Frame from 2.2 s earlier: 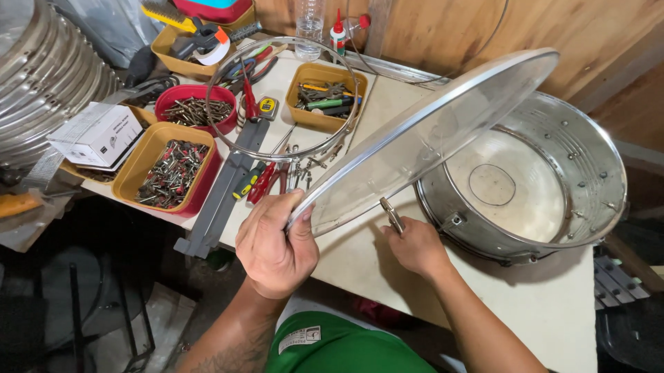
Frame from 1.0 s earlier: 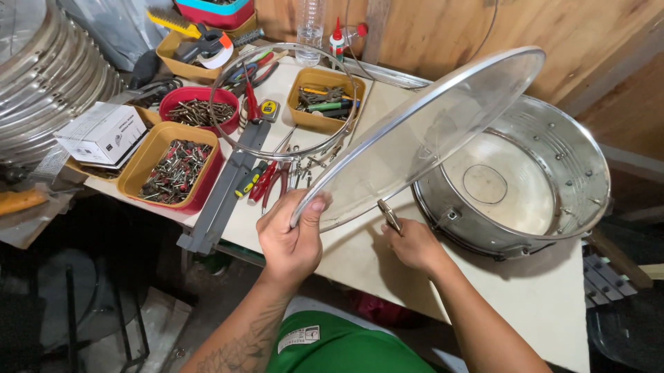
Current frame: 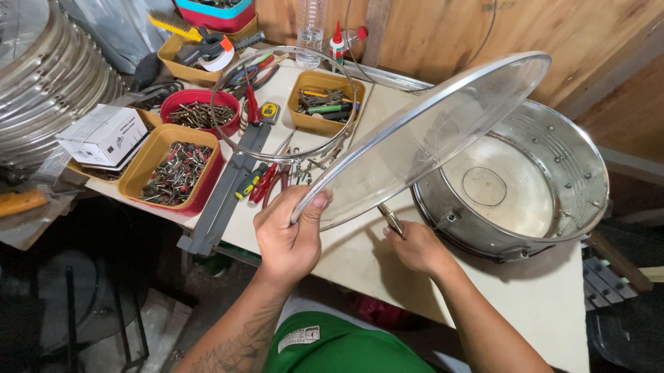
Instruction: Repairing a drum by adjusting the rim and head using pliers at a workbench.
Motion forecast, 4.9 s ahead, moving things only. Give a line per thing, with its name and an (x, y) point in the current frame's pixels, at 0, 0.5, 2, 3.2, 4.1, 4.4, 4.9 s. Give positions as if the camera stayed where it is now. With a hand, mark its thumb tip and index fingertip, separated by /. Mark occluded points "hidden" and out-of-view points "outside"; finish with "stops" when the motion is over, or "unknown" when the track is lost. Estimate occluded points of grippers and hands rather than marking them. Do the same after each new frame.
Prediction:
clear drumhead with metal rim: (422, 141) (423, 138) (421, 131) (440, 141) (432, 150) stops

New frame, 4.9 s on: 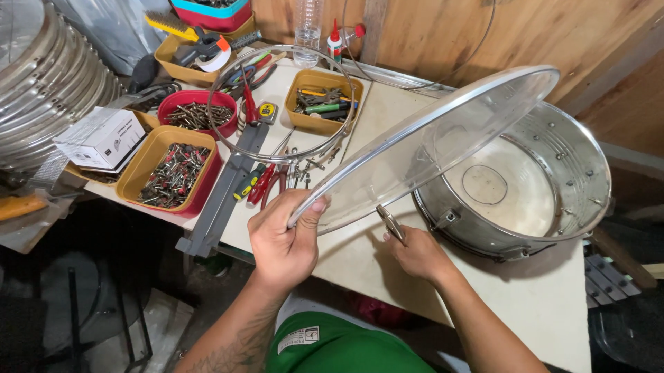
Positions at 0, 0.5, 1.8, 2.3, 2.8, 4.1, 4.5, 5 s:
clear drumhead with metal rim: (424, 149) (425, 150) (422, 152) (414, 147) (414, 147) (416, 159) (415, 156) (409, 150)

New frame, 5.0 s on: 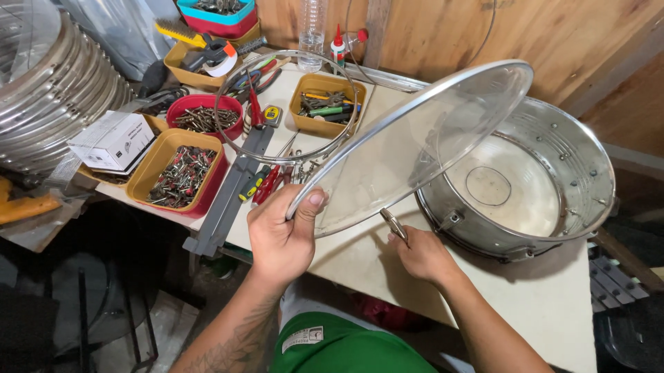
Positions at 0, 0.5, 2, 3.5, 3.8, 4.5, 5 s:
clear drumhead with metal rim: (412, 149) (415, 147) (372, 153) (341, 196) stops
silver locking pliers: (395, 227) (396, 223) (392, 238) (430, 261) stops
left hand: (316, 191)/(322, 200) (315, 187)/(323, 197) (292, 194)/(302, 195) (226, 196)/(213, 186) (196, 160)/(176, 155) (177, 145)/(167, 166) (189, 160)/(180, 168)
right hand: (395, 237)/(399, 245) (395, 233)/(398, 239) (388, 251)/(401, 260) unknown

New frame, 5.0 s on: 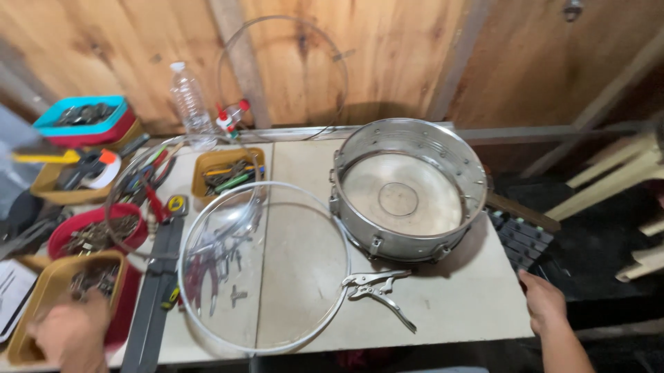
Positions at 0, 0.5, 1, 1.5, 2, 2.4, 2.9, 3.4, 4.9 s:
clear drumhead with metal rim: (265, 266) (265, 266) (265, 266) (266, 264) (264, 266) (264, 260) (275, 239) (274, 238) (236, 205)
silver locking pliers: (376, 288) (376, 288) (376, 288) (372, 287) (372, 289) (372, 289) (378, 291) (378, 289) (352, 275)
left hand: (90, 288)/(81, 301) (76, 291)/(65, 297) (123, 313)/(113, 309) (215, 316)/(215, 312) (209, 313)/(219, 313) (208, 310)/(222, 309) (218, 294)/(228, 292) (217, 301)/(227, 295) (150, 322)/(168, 304)
right hand: (519, 271)/(519, 272) (523, 272)/(528, 265) (383, 292)/(378, 269) (389, 280)/(377, 272) (380, 280)/(375, 270) (386, 285)/(365, 257) (389, 289)/(389, 283) (390, 296)/(391, 282) (366, 302)/(348, 271)

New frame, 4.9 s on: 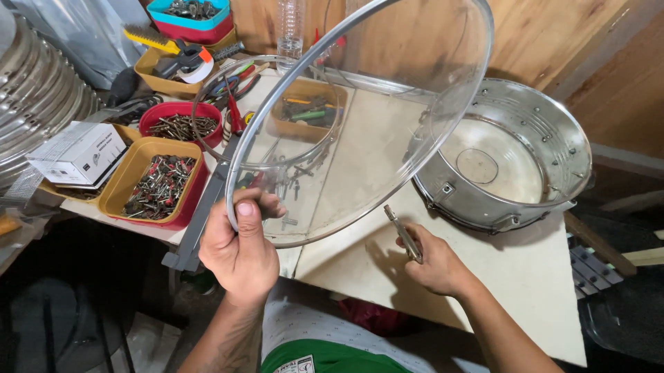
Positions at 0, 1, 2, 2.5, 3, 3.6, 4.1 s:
clear drumhead with metal rim: (360, 114) (411, 120) (419, 133) (426, 128) (412, 130) stops
silver locking pliers: (406, 237) (406, 230) (402, 227) stops
left hand: (243, 202)/(259, 193) (278, 195)/(293, 193) (300, 204)/(310, 196) (313, 197)/(324, 190) (315, 190)/(327, 191) stops
right hand: (413, 266)/(402, 232) (414, 253)/(402, 247) (397, 239)/(402, 251) (396, 234)/(402, 246) (397, 239)/(400, 248) stops

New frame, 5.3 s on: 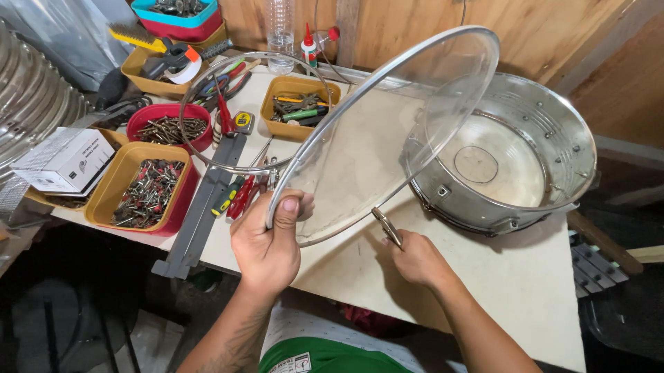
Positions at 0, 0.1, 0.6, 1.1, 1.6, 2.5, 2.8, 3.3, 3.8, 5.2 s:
clear drumhead with metal rim: (384, 137) (387, 136) (408, 139) (406, 157) (402, 157) (410, 154) (406, 161) (404, 164) (406, 165) (411, 180)
left hand: (290, 197)/(304, 200) (292, 197)/(306, 199) (306, 198)/(317, 201) (296, 213)/(310, 217) (294, 215)/(308, 219) (310, 208)/(319, 210) (305, 210)/(314, 214) (297, 215)/(308, 220) (303, 215)/(314, 219) (304, 225)/(315, 232)

